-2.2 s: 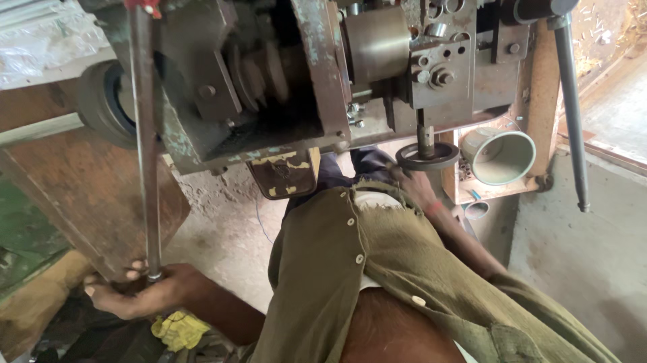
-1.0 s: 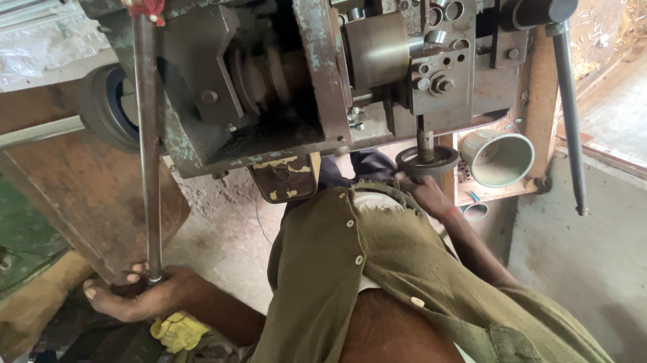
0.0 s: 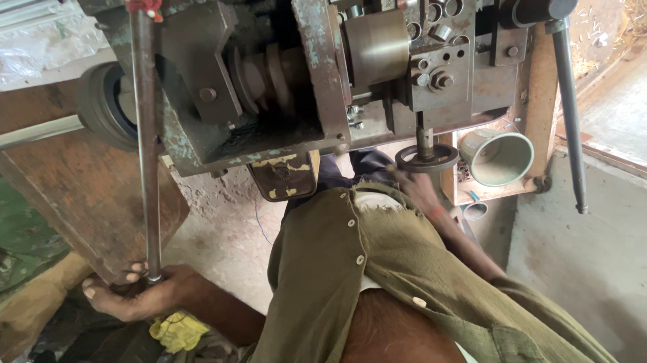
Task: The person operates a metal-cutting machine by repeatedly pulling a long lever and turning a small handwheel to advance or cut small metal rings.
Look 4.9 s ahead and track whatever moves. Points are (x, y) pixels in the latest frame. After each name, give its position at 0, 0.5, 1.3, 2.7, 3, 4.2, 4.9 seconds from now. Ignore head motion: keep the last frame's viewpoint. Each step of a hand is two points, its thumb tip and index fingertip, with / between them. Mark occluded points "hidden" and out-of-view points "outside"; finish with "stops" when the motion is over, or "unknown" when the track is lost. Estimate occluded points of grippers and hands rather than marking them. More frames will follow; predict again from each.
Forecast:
left hand: (136, 264)/(90, 291) (137, 268)/(96, 296) (134, 263)/(89, 292) (143, 269)/(104, 297) (136, 269)/(97, 296) (136, 270)/(86, 294) (128, 275)/(87, 296)
right hand: (399, 169)/(398, 168) (401, 166)/(399, 163) (410, 172)/(408, 167) (403, 175)/(401, 173) (409, 165)/(411, 166) (471, 148)/(439, 154) (425, 179)/(418, 176)

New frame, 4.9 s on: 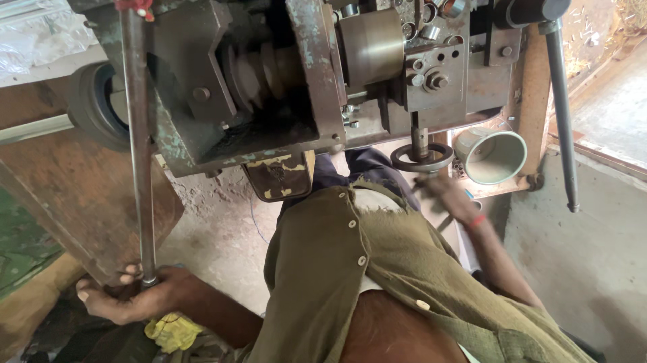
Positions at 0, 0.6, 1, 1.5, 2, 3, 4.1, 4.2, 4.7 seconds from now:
right hand: (422, 177)/(415, 174) (428, 174)/(422, 165) (431, 162)/(420, 174) (470, 148)/(436, 153) (389, 162)/(391, 161) (437, 165)/(434, 159) (427, 165)/(419, 167) (389, 168)/(388, 170) (393, 169)/(395, 167)

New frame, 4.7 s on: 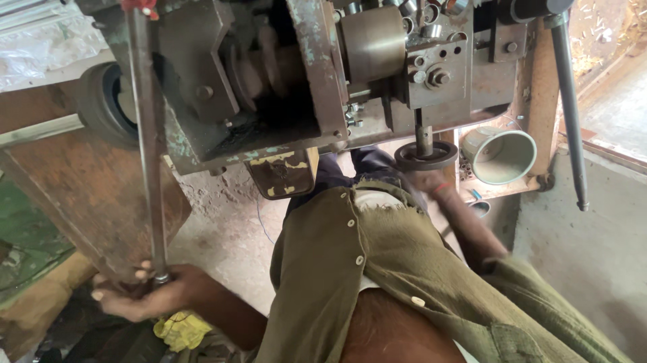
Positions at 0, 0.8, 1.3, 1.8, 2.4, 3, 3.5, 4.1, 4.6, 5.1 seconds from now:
left hand: (144, 266)/(102, 296) (115, 291)/(90, 281) (132, 268)/(93, 290) (131, 262)/(95, 287) (145, 267)/(102, 294) (131, 266)/(91, 293) (132, 266)/(94, 290) (135, 264)/(96, 289) (133, 269)/(97, 292) (131, 262)/(88, 286)
right hand: (398, 167)/(400, 166) (405, 172)/(401, 174) (473, 144)/(441, 151) (415, 168)/(413, 161) (406, 160)/(411, 159) (420, 157)/(420, 151) (470, 148)/(441, 147) (427, 162)/(423, 164) (415, 184)/(409, 190) (410, 177)/(408, 178)

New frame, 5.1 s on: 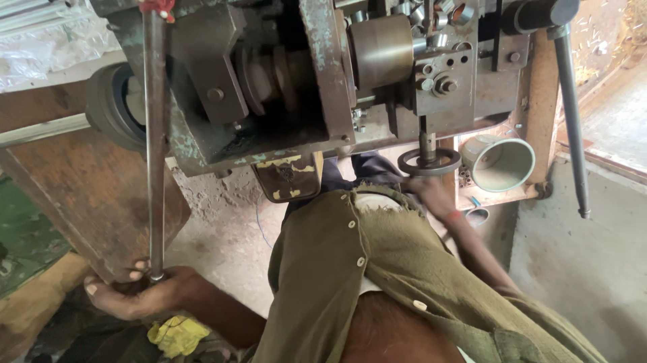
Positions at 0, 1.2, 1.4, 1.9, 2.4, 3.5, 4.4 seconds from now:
left hand: (135, 263)/(92, 287) (128, 271)/(90, 290) (135, 268)/(92, 293) (147, 268)/(106, 296) (150, 273)/(116, 292) (158, 269)/(126, 282) (129, 272)/(97, 297)
right hand: (412, 182)/(410, 183) (460, 155)/(436, 172) (396, 171)/(395, 179) (406, 164)/(408, 161) (398, 166)/(403, 168) (408, 166)/(406, 164) (443, 178)/(430, 172)

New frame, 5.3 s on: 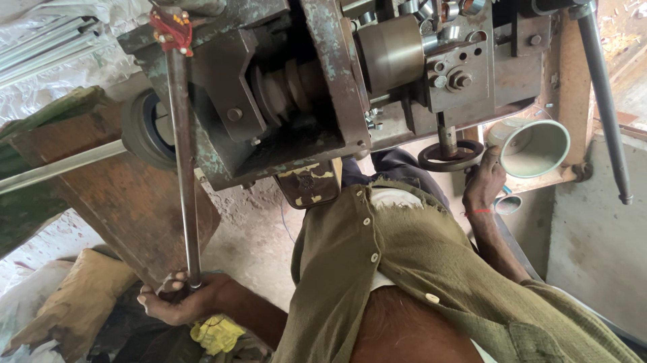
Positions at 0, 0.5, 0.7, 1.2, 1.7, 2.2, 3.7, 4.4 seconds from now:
left hand: (171, 280)/(150, 298) (147, 302)/(144, 295) (170, 279)/(145, 300) (181, 276)/(144, 313) (192, 275)/(160, 310) (161, 289)/(133, 295) (167, 291)/(134, 305) (176, 289)/(164, 289)
right hand: (501, 150)/(468, 168) (503, 143)/(473, 169) (465, 162)/(448, 171) (431, 181)/(429, 184) (423, 161)/(426, 159) (418, 174)/(419, 171) (469, 166)/(462, 165) (418, 169)/(420, 165)

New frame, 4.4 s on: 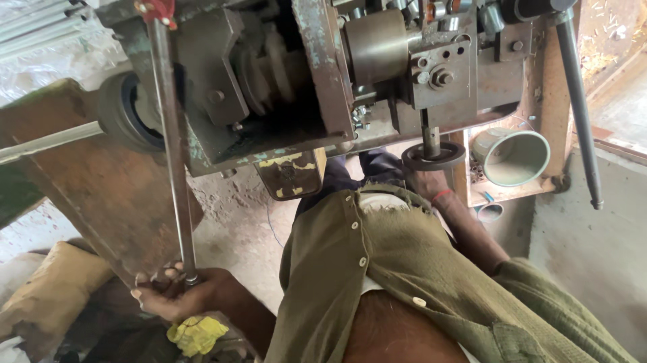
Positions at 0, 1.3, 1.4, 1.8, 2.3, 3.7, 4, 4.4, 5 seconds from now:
long steel lever: (173, 143) (172, 146) (174, 146) (178, 134) (173, 112) (178, 127) (187, 133) (187, 131) (189, 123)
small black handwheel: (433, 155) (433, 155) (434, 155) (434, 154) (421, 146) stops
bunch of small metal rings: (435, 12) (435, 12) (435, 12) (435, 12) (435, 12) (411, 3) (412, 12) (405, 1) hidden
left hand: (153, 277)/(140, 277) (174, 273)/(147, 291) (177, 273)/(148, 292) (164, 273)/(181, 256) (210, 248)/(199, 233) (223, 236)/(204, 220) (229, 234)/(209, 220) stops
right hand: (403, 168)/(405, 165) (410, 162)/(409, 161) (411, 160)/(410, 161) (410, 158)/(413, 153) (466, 169)/(469, 166) (420, 4)/outside outside outside outside

